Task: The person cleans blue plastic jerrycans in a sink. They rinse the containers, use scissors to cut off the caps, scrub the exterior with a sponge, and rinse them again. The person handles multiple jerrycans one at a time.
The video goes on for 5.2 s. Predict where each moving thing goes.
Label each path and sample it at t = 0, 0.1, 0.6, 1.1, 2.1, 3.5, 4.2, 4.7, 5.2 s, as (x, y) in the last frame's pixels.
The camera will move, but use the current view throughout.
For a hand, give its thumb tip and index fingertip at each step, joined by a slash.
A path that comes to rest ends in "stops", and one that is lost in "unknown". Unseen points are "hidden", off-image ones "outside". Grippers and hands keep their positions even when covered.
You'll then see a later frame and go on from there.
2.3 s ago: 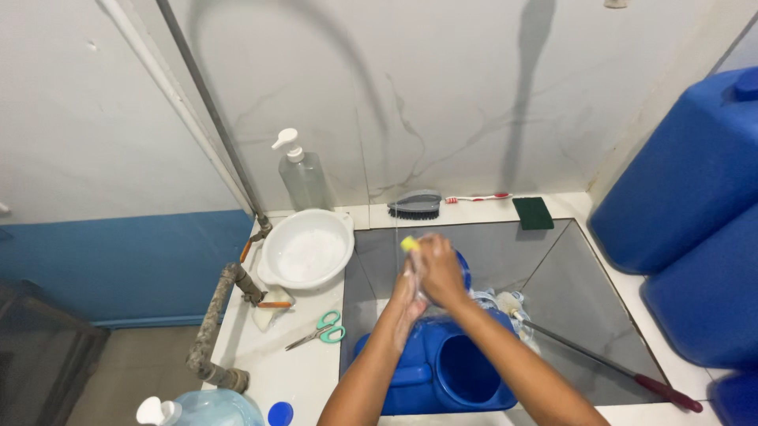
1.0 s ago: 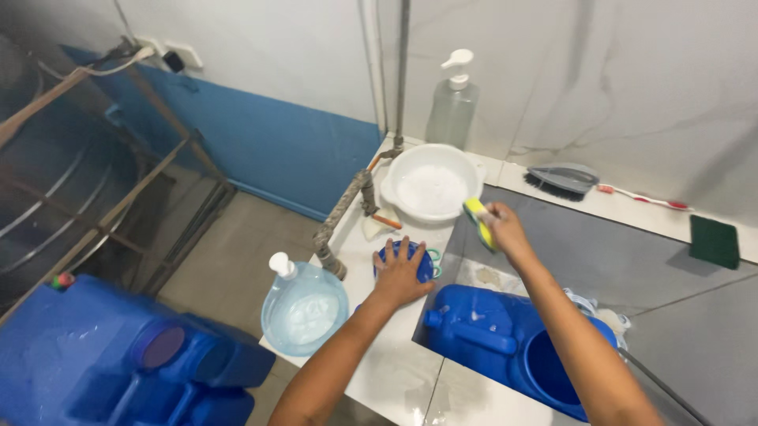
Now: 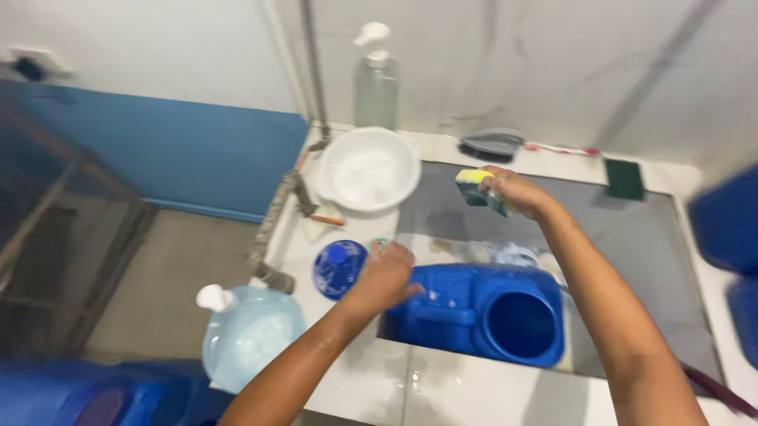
blue open jerrycan: (474, 314) (476, 311) (556, 296) (503, 275) (464, 277) (483, 287) (500, 271) (494, 267) (492, 271)
yellow and green sponge: (481, 191) (506, 210) (528, 201) (550, 193) (488, 227) (497, 192) (588, 205) (569, 195) (505, 256)
left hand: (412, 299)/(401, 271) (443, 328)/(437, 299) (564, 285)/(553, 264) (497, 247)/(477, 239) (422, 242)/(407, 255) (458, 247)/(440, 256) (323, 160)/(307, 164) (467, 203)/(449, 186) (486, 231)/(464, 229)
right hand: (483, 192)/(472, 184) (510, 208)/(501, 199) (596, 244)/(592, 237) (549, 212)/(551, 195) (488, 244)/(488, 231) (493, 202)/(498, 193) (585, 221)/(592, 197) (572, 209)/(569, 188) (508, 261)/(517, 240)

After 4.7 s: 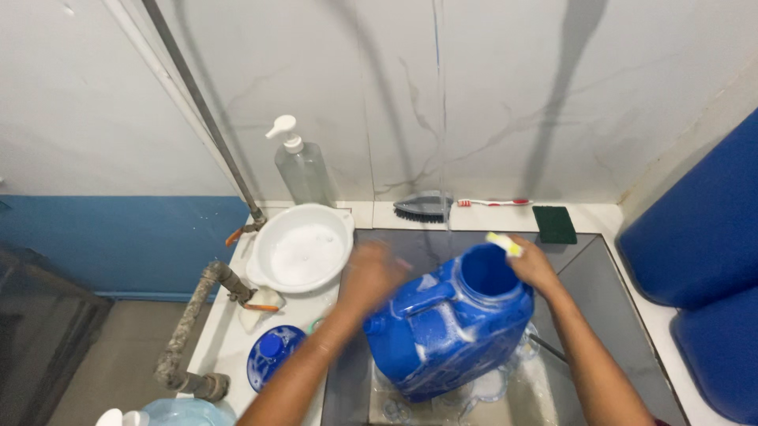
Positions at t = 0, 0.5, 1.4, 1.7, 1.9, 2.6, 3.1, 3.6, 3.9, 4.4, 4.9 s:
blue open jerrycan: (450, 325) (445, 333) (511, 365) (525, 334) (497, 340) (451, 355) (427, 354) (426, 351) (427, 351) (443, 362) (512, 327)
yellow and green sponge: (505, 245) (452, 317) (551, 324) (559, 299) (567, 277) (455, 255) (452, 334) (449, 355) (481, 298) (464, 271) (556, 311)
left hand: (398, 273)/(379, 257) (428, 293)/(409, 293) (529, 341)/(506, 338) (540, 297)/(530, 260) (508, 300)/(492, 278) (436, 316)/(424, 304) (371, 305)/(368, 317) (368, 299)/(364, 313) (370, 300)/(362, 311) (432, 316)/(429, 319) (542, 313)/(525, 292)
right hand: (509, 259)/(504, 238) (456, 322)/(462, 298) (563, 327)/(546, 321) (543, 330)/(525, 330) (563, 282)/(561, 274) (455, 263)/(454, 258) (442, 346)/(449, 326) (445, 368)/(446, 344) (462, 300)/(472, 293) (474, 267)/(467, 269) (554, 301)/(540, 299)

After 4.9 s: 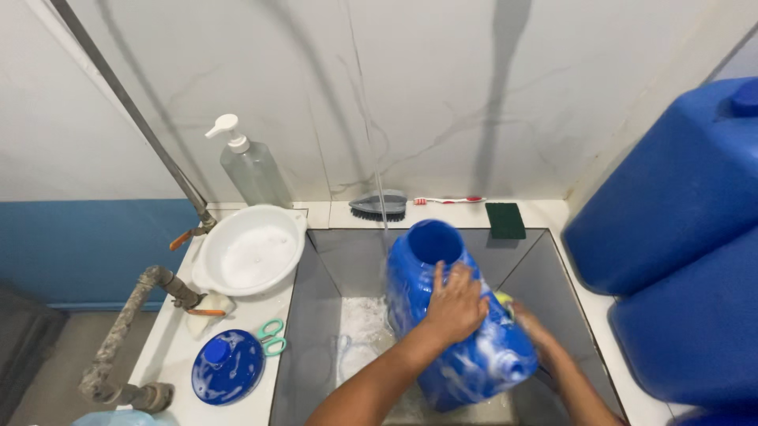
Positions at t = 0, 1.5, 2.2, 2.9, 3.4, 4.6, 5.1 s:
blue open jerrycan: (456, 319) (404, 332) (381, 330) (386, 335) (398, 351) (395, 333) (395, 335)
yellow and green sponge: (505, 304) hidden (435, 336) (374, 267) (460, 288) (321, 226) (243, 261)
left hand: (483, 305)/(468, 285) (366, 308)/(360, 294) (331, 307)/(321, 324) (351, 322)/(337, 329) (369, 352)/(358, 330) (380, 308)/(366, 298) (375, 298)/(364, 297)
right hand: (502, 294)/(491, 293) (367, 278)/(384, 268) (418, 343)/(426, 325) (372, 279)/(376, 258) (454, 282)/(446, 284) (312, 234)/(336, 230) (386, 235)/(384, 239)

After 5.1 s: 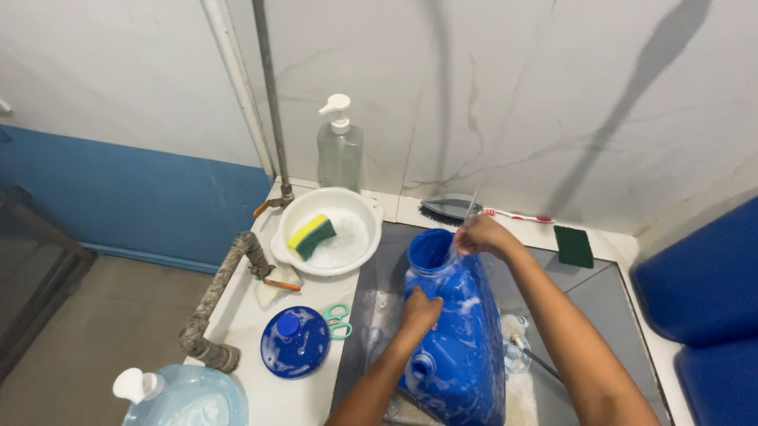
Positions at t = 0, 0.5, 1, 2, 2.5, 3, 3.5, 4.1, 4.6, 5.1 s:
blue open jerrycan: (452, 337) (456, 335) (479, 320) (471, 320) (481, 329) (508, 335) (479, 340) (461, 332) stops
red and white toothbrush: (518, 217) (518, 217) (518, 217) (519, 219) (547, 248) (595, 334) (588, 251) (590, 235) stops
left hand: (438, 296)/(422, 293) (431, 301)/(419, 299) (482, 272)/(474, 250) (451, 291)/(431, 291) (484, 299)/(462, 297) (511, 310)/(502, 294) (452, 309)/(438, 302) (437, 301)/(418, 300) (451, 316)/(432, 309) (446, 314)/(423, 298)
right hand: (459, 235)/(455, 239) (468, 222)/(461, 229) (469, 223)/(463, 230) (527, 223)/(526, 219) (538, 275)/(530, 255) (573, 359)/(558, 321) (574, 281)/(558, 256) (462, 231)/(456, 240) (467, 211)/(460, 219) (469, 221)/(467, 228)

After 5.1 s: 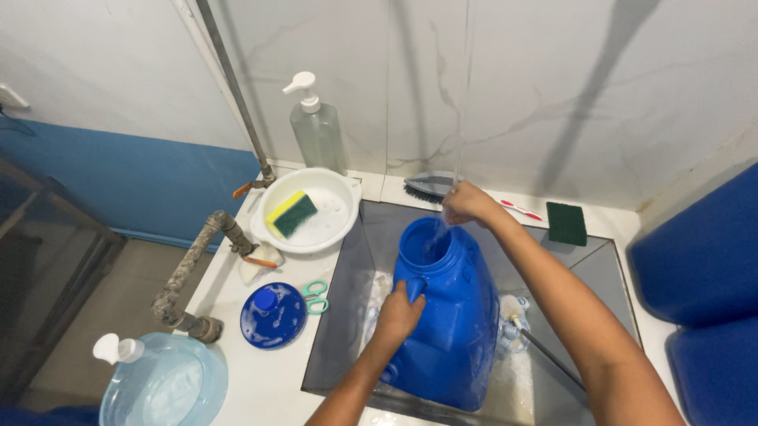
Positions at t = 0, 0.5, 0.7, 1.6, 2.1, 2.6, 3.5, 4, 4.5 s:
blue open jerrycan: (441, 317) (460, 305) (478, 316) (480, 309) (450, 311) (437, 325) (461, 312) (471, 290) (425, 241)
left hand: (422, 297)/(401, 282) (462, 258)/(443, 230) (487, 283)/(480, 253) (479, 268)/(483, 247) (431, 272)/(414, 267) (402, 293)/(388, 294) (457, 267)/(437, 249) (407, 281)/(412, 278) (348, 312)/(376, 310)
right hand: (446, 204)/(445, 212) (446, 207)/(440, 212) (451, 202)/(444, 207) (449, 201)/(445, 211) (450, 205)/(447, 214) (447, 211)/(443, 215) (447, 204)/(439, 209) (454, 291)/(457, 258) (444, 119)/(446, 73)

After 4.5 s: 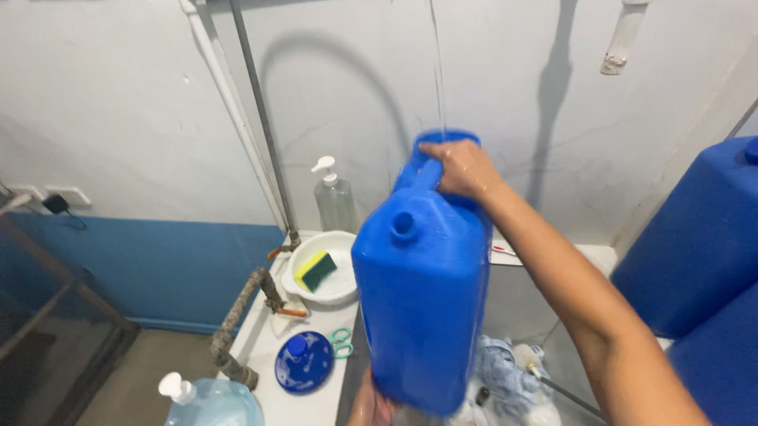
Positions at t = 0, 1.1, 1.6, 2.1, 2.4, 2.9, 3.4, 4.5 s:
blue open jerrycan: (424, 278) (438, 314) (531, 300) (537, 307) (469, 362) (458, 351) (472, 339) (407, 326)
left hand: (364, 356)/(389, 355) (296, 349)/(333, 352) (567, 226)/(546, 200) (433, 222)/(419, 217) (463, 347)/(449, 328) (434, 315)/(416, 307) (466, 333)/(460, 302) (336, 340)/(329, 310)
right hand: (425, 181)/(423, 153) (523, 245)/(520, 230) (558, 328)/(553, 311) (612, 319)/(607, 302) (474, 323)/(478, 288) (453, 257)/(451, 263) (505, 259)/(501, 249) (469, 315)/(444, 323)

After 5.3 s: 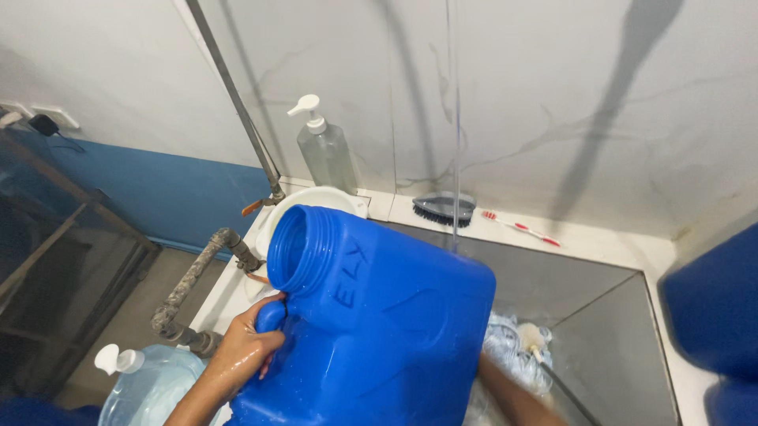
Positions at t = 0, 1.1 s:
blue open jerrycan: (373, 325) (404, 336)
left hand: (286, 339)/(290, 301) (336, 338)/(335, 302)
right hand: (451, 300)/(419, 312) (542, 324)/(532, 332)

